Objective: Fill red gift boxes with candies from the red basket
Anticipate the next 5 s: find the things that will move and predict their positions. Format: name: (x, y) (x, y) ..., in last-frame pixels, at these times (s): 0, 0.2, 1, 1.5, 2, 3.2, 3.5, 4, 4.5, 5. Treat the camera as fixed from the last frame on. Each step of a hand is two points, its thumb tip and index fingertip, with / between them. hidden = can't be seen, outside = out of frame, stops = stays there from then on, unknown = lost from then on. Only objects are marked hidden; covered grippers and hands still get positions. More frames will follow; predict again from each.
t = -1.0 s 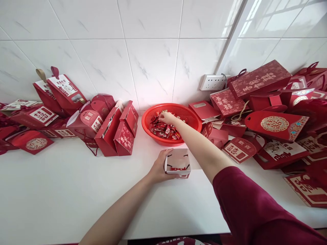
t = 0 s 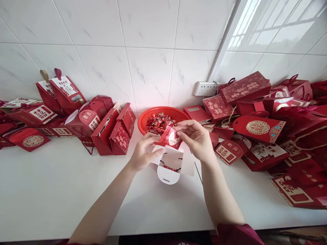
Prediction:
small red gift box with gold characters: (171, 163) (171, 163) (171, 163) (171, 163) (171, 163) (171, 163) (171, 163) (171, 163) (165, 162) (167, 162)
red candy packet with heart print: (169, 137) (169, 128) (167, 127) (168, 127) (169, 127) (163, 137) (162, 139) (166, 164) stops
left hand: (163, 148)/(164, 144) (167, 133)/(167, 135) (164, 129)/(166, 129) (165, 129)/(167, 129) (165, 129)/(167, 130) (173, 135)/(172, 148) (171, 132)/(176, 150) (163, 142)/(162, 144) (153, 156)/(159, 147) (157, 158)/(157, 153)
right hand: (178, 133)/(179, 126) (181, 126)/(182, 121) (168, 131)/(168, 139) (169, 130)/(171, 139) (169, 131)/(171, 140) (173, 127)/(171, 125) (172, 129)/(170, 127) (178, 146)/(175, 147) (183, 131)/(180, 134) (169, 139)/(166, 139)

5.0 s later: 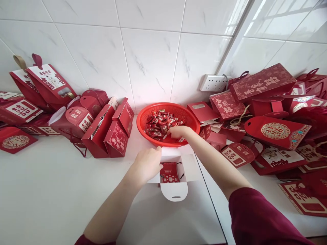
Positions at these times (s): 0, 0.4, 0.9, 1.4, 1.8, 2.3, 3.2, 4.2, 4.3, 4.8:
small red gift box with gold characters: (172, 171) (171, 171) (171, 173) (173, 172) (173, 172) (167, 170) stops
left hand: (160, 165)/(160, 158) (162, 166)/(162, 160) (163, 166)/(163, 160) (148, 156)/(148, 155) (139, 168)/(142, 167) (153, 173)/(155, 170) (150, 169)/(151, 164) (158, 177)/(161, 174) (158, 176)/(159, 169) (162, 172)/(159, 155)
right hand: (172, 139)/(168, 139) (167, 135)/(167, 131) (171, 138)/(171, 135) (182, 152)/(177, 152) (202, 156)/(196, 156) unknown

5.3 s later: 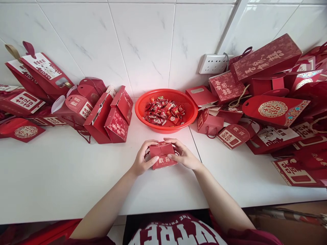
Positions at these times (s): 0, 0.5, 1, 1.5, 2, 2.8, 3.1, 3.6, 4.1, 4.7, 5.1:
small red gift box with gold characters: (162, 155) (163, 157) (162, 159) (154, 162) (71, 162) (86, 76) (87, 74) (86, 75) (83, 72) stops
left hand: (158, 157)/(157, 145) (160, 165)/(163, 151) (160, 168)/(167, 154) (154, 171)/(160, 158) (74, 169)/(52, 156) (88, 70)/(75, 64) (91, 73)/(77, 68) (92, 73)/(80, 64) unknown
right hand: (169, 156)/(166, 143) (168, 154)/(165, 150) (166, 151)/(163, 151) (168, 148)/(164, 147) (162, 153)/(160, 157) (164, 155)/(159, 158) (164, 157)/(159, 159) (165, 158)/(159, 160) (164, 157)/(160, 159) (211, 124)/(209, 120) (289, 112)/(299, 116)

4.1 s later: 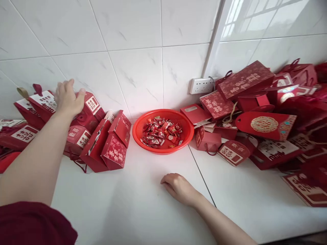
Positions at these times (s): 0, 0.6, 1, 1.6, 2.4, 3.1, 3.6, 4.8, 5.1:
red gift box with round gold emblem: (265, 125) (265, 125) (262, 123) (227, 144) (170, 180) (170, 179) (169, 173) (175, 188) (173, 192)
right hand: (167, 184)/(162, 187) (210, 145)/(207, 141) (285, 127)/(296, 129) unknown

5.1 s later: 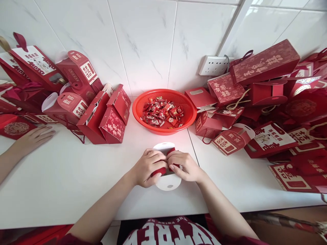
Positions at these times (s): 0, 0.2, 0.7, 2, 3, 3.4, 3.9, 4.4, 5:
red gift box with round gold emblem: (166, 167) (166, 168) (165, 165) (167, 154) (171, 166) (166, 157) (164, 150) (163, 150) (162, 149)
left hand: (160, 175)/(168, 169) (163, 178)/(165, 165) (152, 161)/(157, 155) (161, 167)/(157, 163) (167, 183)/(168, 148) (163, 172)/(156, 137) (164, 163)/(159, 138) stops
right hand: (171, 166)/(170, 171) (172, 167)/(164, 169) (171, 167)/(160, 164) (177, 148)/(183, 157) (176, 148)/(170, 151) (168, 175)/(169, 142) (166, 165)/(168, 138) (160, 128)/(159, 127) (159, 130)/(151, 124)

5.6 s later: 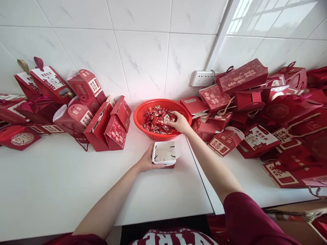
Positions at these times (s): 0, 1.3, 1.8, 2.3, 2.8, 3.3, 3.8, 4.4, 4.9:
red and gold wrapped candy: (168, 120) hidden (169, 158) stops
red and white wrapped candy: hidden hidden hidden hidden hidden hidden hidden (157, 119) (157, 141)
right hand: (165, 123)/(168, 113) (187, 173)/(174, 175) unknown

